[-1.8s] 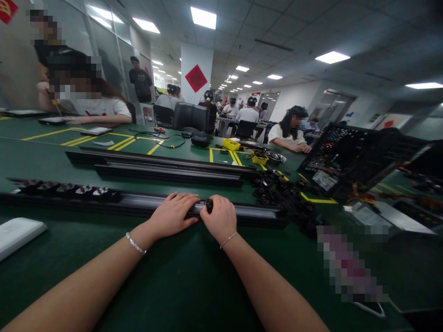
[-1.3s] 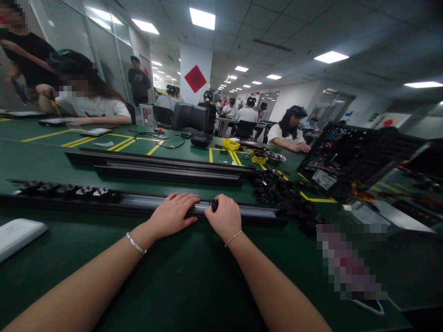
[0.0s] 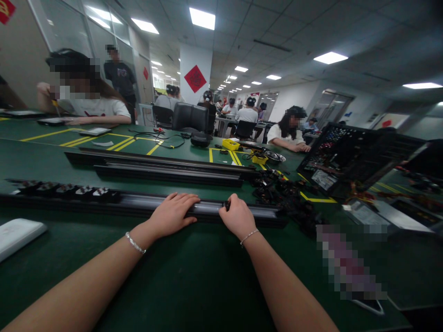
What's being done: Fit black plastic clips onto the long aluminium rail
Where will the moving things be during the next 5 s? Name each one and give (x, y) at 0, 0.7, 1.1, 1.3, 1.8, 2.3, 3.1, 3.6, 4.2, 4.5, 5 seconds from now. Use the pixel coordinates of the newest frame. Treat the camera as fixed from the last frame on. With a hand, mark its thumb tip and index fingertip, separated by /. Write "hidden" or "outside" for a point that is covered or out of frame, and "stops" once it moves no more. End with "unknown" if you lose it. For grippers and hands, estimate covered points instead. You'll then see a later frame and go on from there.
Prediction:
black plastic clip: (227, 205) (231, 205) (234, 204) (237, 204) (247, 204) (250, 203) (264, 202) (264, 204) (271, 207) (275, 207) (281, 208)
right hand: (225, 207)/(227, 204) (228, 205)/(232, 204) (232, 205)/(236, 203) (235, 205)/(239, 204) (245, 206)/(248, 204) (248, 207)/(251, 203) (258, 208)/(263, 204) (258, 208)/(260, 206) (267, 209)/(267, 205) (270, 209)/(270, 205) (275, 210)/(280, 205)

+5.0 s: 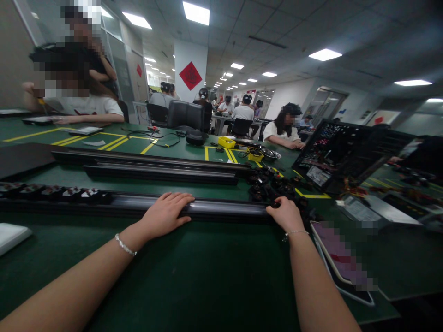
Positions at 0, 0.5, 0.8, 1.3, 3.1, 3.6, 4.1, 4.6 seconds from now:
black plastic clip: (276, 205) (281, 205) (282, 205) (285, 205) hidden hidden hidden hidden
left hand: (191, 218)/(195, 200) (191, 217)/(195, 200) (192, 216)/(194, 199) (192, 215)/(194, 199) (112, 192)/(100, 193) (115, 192)/(104, 189) (117, 192)/(106, 188) (122, 194)/(114, 188)
right hand: (270, 207)/(275, 202) (274, 208)/(279, 205) (274, 208)/(280, 205) (279, 206)/(281, 203) (239, 203)/(233, 201) stops

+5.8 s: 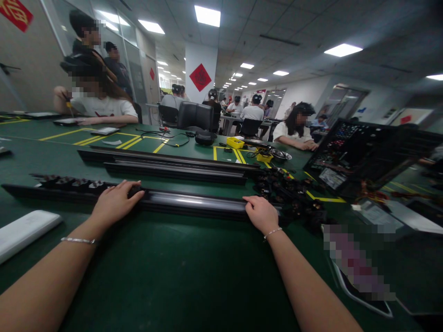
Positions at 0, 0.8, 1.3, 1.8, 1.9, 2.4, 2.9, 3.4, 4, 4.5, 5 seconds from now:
black plastic clip: (136, 191) (138, 192) (140, 192) (144, 193) (145, 193) (149, 194) (149, 194) (150, 194) (157, 194) (160, 195) (163, 195)
left hand: (142, 191)/(138, 184) (142, 194)/(133, 180) (142, 194)/(136, 181) (142, 196)/(140, 182) (142, 196)/(141, 182) (147, 197)/(145, 183) (144, 205)/(142, 191) (146, 207)/(143, 192) (156, 209)/(153, 191) (157, 209)/(153, 191) (159, 211)/(158, 192)

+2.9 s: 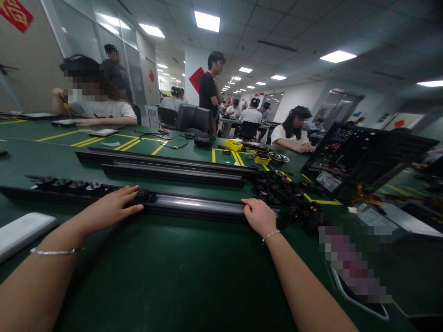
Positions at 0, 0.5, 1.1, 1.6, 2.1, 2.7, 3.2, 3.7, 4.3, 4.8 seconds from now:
black plastic clip: (147, 196) (148, 196) (155, 196) (158, 197) (161, 197) (166, 197) (171, 199) (176, 199) (184, 200) (184, 198)
left hand: (141, 207)/(140, 193) (144, 209)/(141, 194) (153, 211)/(151, 193) (155, 212)/(151, 193) (157, 213)/(156, 194) (163, 215)/(160, 195) (168, 216)/(166, 196) (174, 217)/(171, 197) (182, 219)/(180, 197) (181, 220)/(180, 197)
right hand: (248, 205)/(241, 201) (248, 205)/(241, 202) (248, 205)/(241, 201) (248, 205)/(241, 201) (248, 205)/(241, 201) (247, 205)/(241, 201) (247, 205)/(241, 201) (247, 205)/(241, 201) (242, 204)/(236, 200) (194, 217)/(187, 206)

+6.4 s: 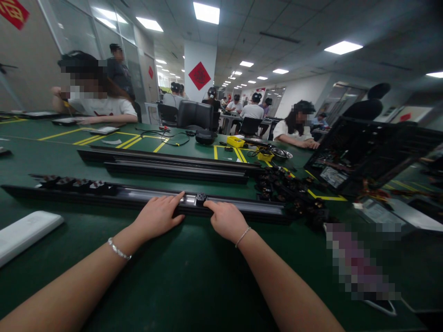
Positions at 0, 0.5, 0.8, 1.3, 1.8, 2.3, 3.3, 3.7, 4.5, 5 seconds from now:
black plastic clip: (201, 199) (206, 199) (208, 199) (211, 200) (216, 201) (219, 201) (225, 202) (229, 203) (234, 203) (234, 203)
left hand: (184, 215)/(184, 192) (181, 213)/(185, 196) (181, 213)/(185, 198) (181, 213)/(185, 200) stops
right hand: (214, 214)/(203, 205) (221, 215)/(210, 205) (222, 215)/(211, 205) (228, 216)/(215, 206) (235, 217)/(220, 206) (237, 216)/(224, 207) (246, 219)/(229, 206) (250, 221)/(234, 207) (255, 220)/(239, 207) (255, 220)/(239, 207)

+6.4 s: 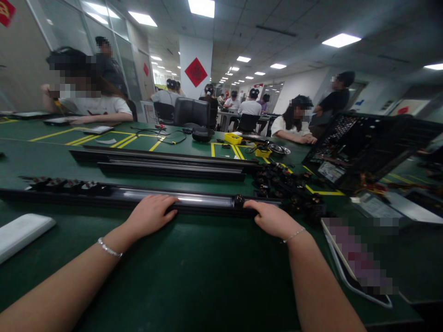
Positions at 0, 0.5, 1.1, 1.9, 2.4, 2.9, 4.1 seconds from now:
black plastic clip: (239, 201) (243, 202) (244, 201) (256, 196) (260, 196) (269, 196) (283, 198)
right hand: (259, 217)/(243, 206) (262, 216)/(247, 208) (265, 216)/(248, 207) (250, 197)/(252, 192) (255, 198)/(255, 195) (263, 198)/(265, 196) (273, 199)/(279, 197)

